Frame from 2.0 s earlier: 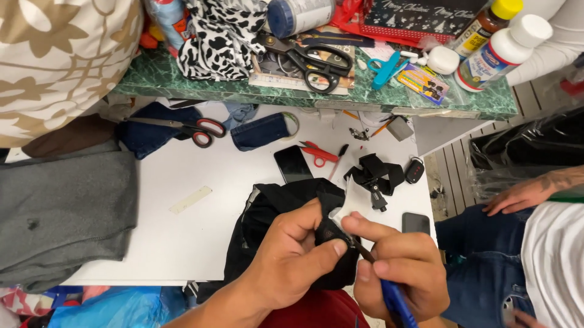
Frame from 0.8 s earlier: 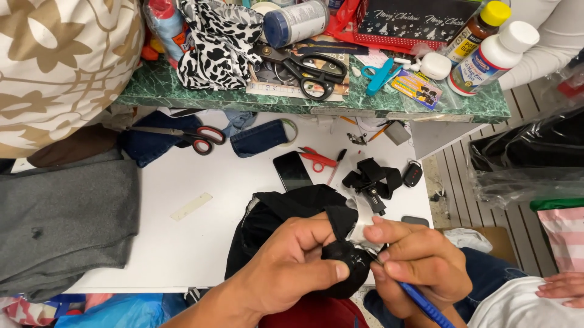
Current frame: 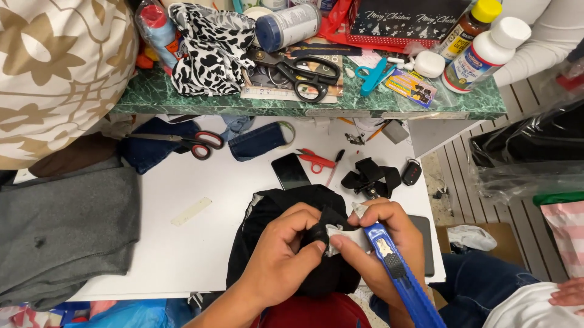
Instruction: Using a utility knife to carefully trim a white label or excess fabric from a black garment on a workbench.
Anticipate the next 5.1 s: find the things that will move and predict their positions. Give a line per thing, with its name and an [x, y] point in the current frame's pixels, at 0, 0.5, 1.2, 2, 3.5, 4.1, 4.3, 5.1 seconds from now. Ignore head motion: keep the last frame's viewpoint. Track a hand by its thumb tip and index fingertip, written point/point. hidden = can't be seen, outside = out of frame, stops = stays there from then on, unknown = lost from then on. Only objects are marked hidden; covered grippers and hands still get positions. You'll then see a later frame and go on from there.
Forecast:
blue utility knife: [400, 273] [419, 267] [414, 275] [375, 292] [416, 274] [418, 259] [416, 259] [426, 248]
left hand: [323, 244]/[319, 247] [326, 225]/[308, 236] [328, 236]/[308, 244] [330, 246]/[309, 252] [336, 226]/[310, 231] [318, 218]/[311, 228] [322, 226]/[313, 234] [327, 239]/[319, 246]
right hand: [335, 238]/[362, 223] [345, 219]/[373, 216] [352, 226]/[389, 223] [343, 262]/[358, 259] [383, 237]/[393, 223] [339, 220]/[360, 215] [337, 221]/[359, 212] [350, 209]/[371, 200]

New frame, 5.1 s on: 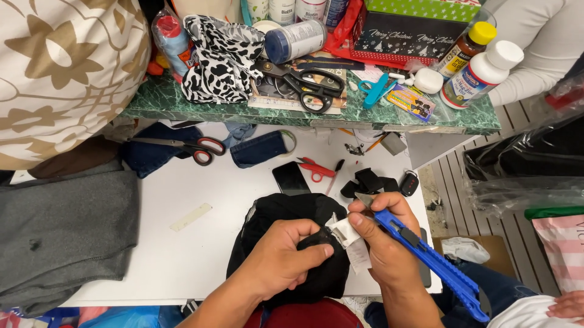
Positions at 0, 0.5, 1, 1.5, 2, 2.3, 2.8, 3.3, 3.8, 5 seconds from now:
black garment with white label: [290, 246] [292, 248] [296, 241] [294, 239] [293, 243] [290, 244] [294, 240] [293, 240] [294, 240] [280, 239]
blue utility knife: [427, 257] [433, 276] [411, 292] [401, 293] [427, 306] [441, 313] [440, 311] [432, 284] [419, 289] [395, 316]
left hand: [331, 246]/[323, 253] [335, 231]/[321, 235] [352, 236]/[343, 243] [366, 241]/[352, 250] [367, 268]/[362, 269] [364, 291]/[352, 285] [364, 280]/[340, 274] [340, 252]/[328, 250] [336, 246]/[321, 252] [335, 246]/[315, 255]
right hand: [353, 217]/[374, 208] [393, 240]/[402, 224] [387, 268]/[414, 262] [381, 260]/[400, 259] [415, 287]/[428, 288] [425, 291]/[444, 296] [416, 299]/[433, 289] [352, 243]/[381, 241] [365, 261]/[390, 246] [382, 318]/[364, 312]

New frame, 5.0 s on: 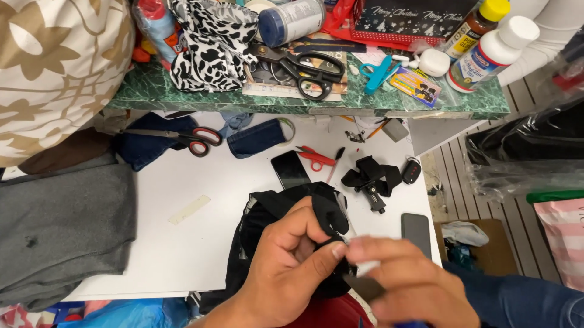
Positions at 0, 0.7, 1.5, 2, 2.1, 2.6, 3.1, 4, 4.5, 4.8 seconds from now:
black garment with white label: [283, 237] [288, 236] [292, 234] [291, 233] [293, 233] [298, 234] stops
blue utility knife: [406, 321] [412, 312] [417, 315] [404, 313] [406, 308] [425, 314] [466, 287] [447, 279] [417, 281] [431, 273]
left hand: [341, 244]/[320, 253] [353, 268]/[350, 267] [357, 272]/[351, 272] [356, 268]/[349, 268] [358, 265]/[353, 267] [353, 264]/[346, 263] [356, 258]/[354, 262] [345, 238]/[344, 238] [334, 233]/[321, 240] [341, 240]/[326, 245]
right hand: [393, 323]/[372, 315] [383, 283]/[412, 293] [389, 287]/[406, 292] [383, 285]/[397, 286] [383, 282]/[394, 276] [404, 292]/[419, 293] [362, 260]/[398, 246] [359, 226]/[390, 230] [372, 218]/[397, 229] [366, 216]/[391, 220]

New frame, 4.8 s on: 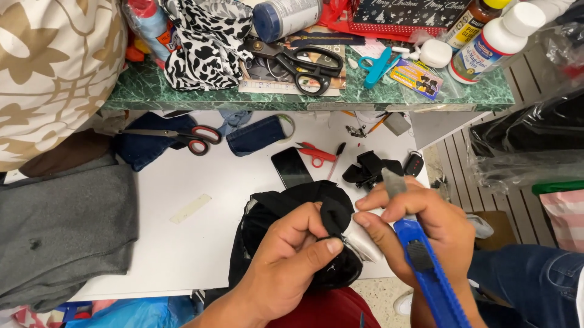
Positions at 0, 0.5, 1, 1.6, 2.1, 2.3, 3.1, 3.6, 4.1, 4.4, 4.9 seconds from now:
black garment with white label: [294, 233] [288, 235] [289, 231] [288, 233] [289, 232] [291, 231] [297, 234] [307, 233] [290, 235] [272, 237] [250, 246]
blue utility knife: [429, 273] [404, 307] [411, 311] [410, 309] [402, 310] [417, 311] [413, 314] [456, 305] [442, 242] [478, 245] [418, 248]
left hand: [337, 242]/[322, 248] [341, 238]/[320, 248] [344, 258]/[336, 259] [345, 261]/[338, 259] [343, 259]/[335, 259] [344, 273]/[336, 266] [344, 277]/[336, 274] [342, 295]/[331, 285] [185, 180]/[190, 175] [161, 185]/[153, 168] [247, 237]/[258, 220]
right hand: [362, 215]/[388, 219] [371, 277]/[374, 274] [381, 279]/[411, 290] [381, 278]/[403, 279] [372, 274]/[386, 279] [389, 283]/[411, 283] [381, 279]/[400, 285] [455, 302]/[456, 273] [375, 199]/[393, 203] [408, 190]/[426, 198] [338, 193]/[358, 198]

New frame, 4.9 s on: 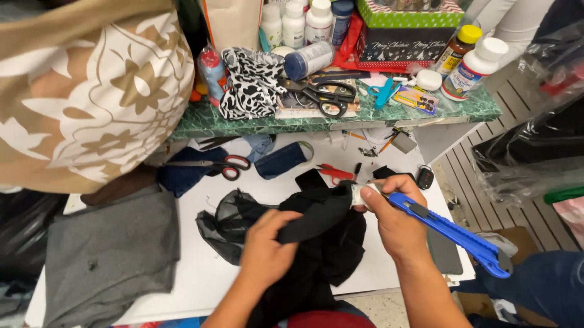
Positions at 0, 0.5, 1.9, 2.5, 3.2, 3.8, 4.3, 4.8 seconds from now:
black garment with white label: [297, 241] [271, 260] [266, 250] [264, 249] [263, 253] [271, 251] [286, 238] [297, 279]
blue utility knife: [443, 228] [350, 268] [391, 251] [379, 255] [363, 269] [333, 265] [431, 209] [496, 232]
left hand: [292, 235]/[302, 219] [264, 220]/[273, 229] [189, 173]/[221, 183] [307, 254]/[306, 218] [208, 233]/[216, 223] [247, 263]/[241, 241] [187, 253]/[197, 251] [187, 315]/[195, 307]
right hand: [367, 190]/[385, 193] [300, 230]/[329, 212] [327, 233]/[343, 216] [314, 238]/[333, 225] [312, 240]/[328, 227] [293, 255]/[305, 234] [385, 156]/[406, 162] [443, 208]/[465, 212]

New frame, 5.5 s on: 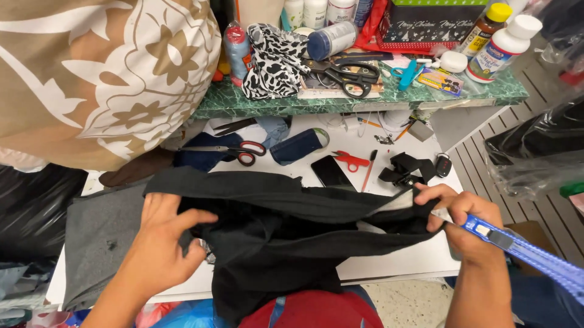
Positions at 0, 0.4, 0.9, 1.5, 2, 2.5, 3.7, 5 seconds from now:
black garment with white label: [287, 228] [285, 235] [282, 246] [306, 237] [303, 234] [316, 227] [290, 236] [305, 233]
blue utility knife: [520, 248] [408, 251] [356, 253] [406, 243] [391, 247] [407, 210] [371, 240] [380, 234]
left hand: [199, 239]/[211, 220] [248, 232]/[246, 201] [286, 237]/[295, 234] [297, 208]/[299, 212] [308, 199]/[313, 195] [295, 194]/[308, 186] [318, 198]/[329, 199] [301, 198]/[295, 221]
right hand: [446, 224]/[463, 226] [372, 244]/[372, 235] [330, 219]/[337, 211] [370, 198]/[371, 194] [360, 211]/[354, 191] [380, 193]/[373, 178] [331, 205]/[347, 209] [352, 205]/[346, 195]

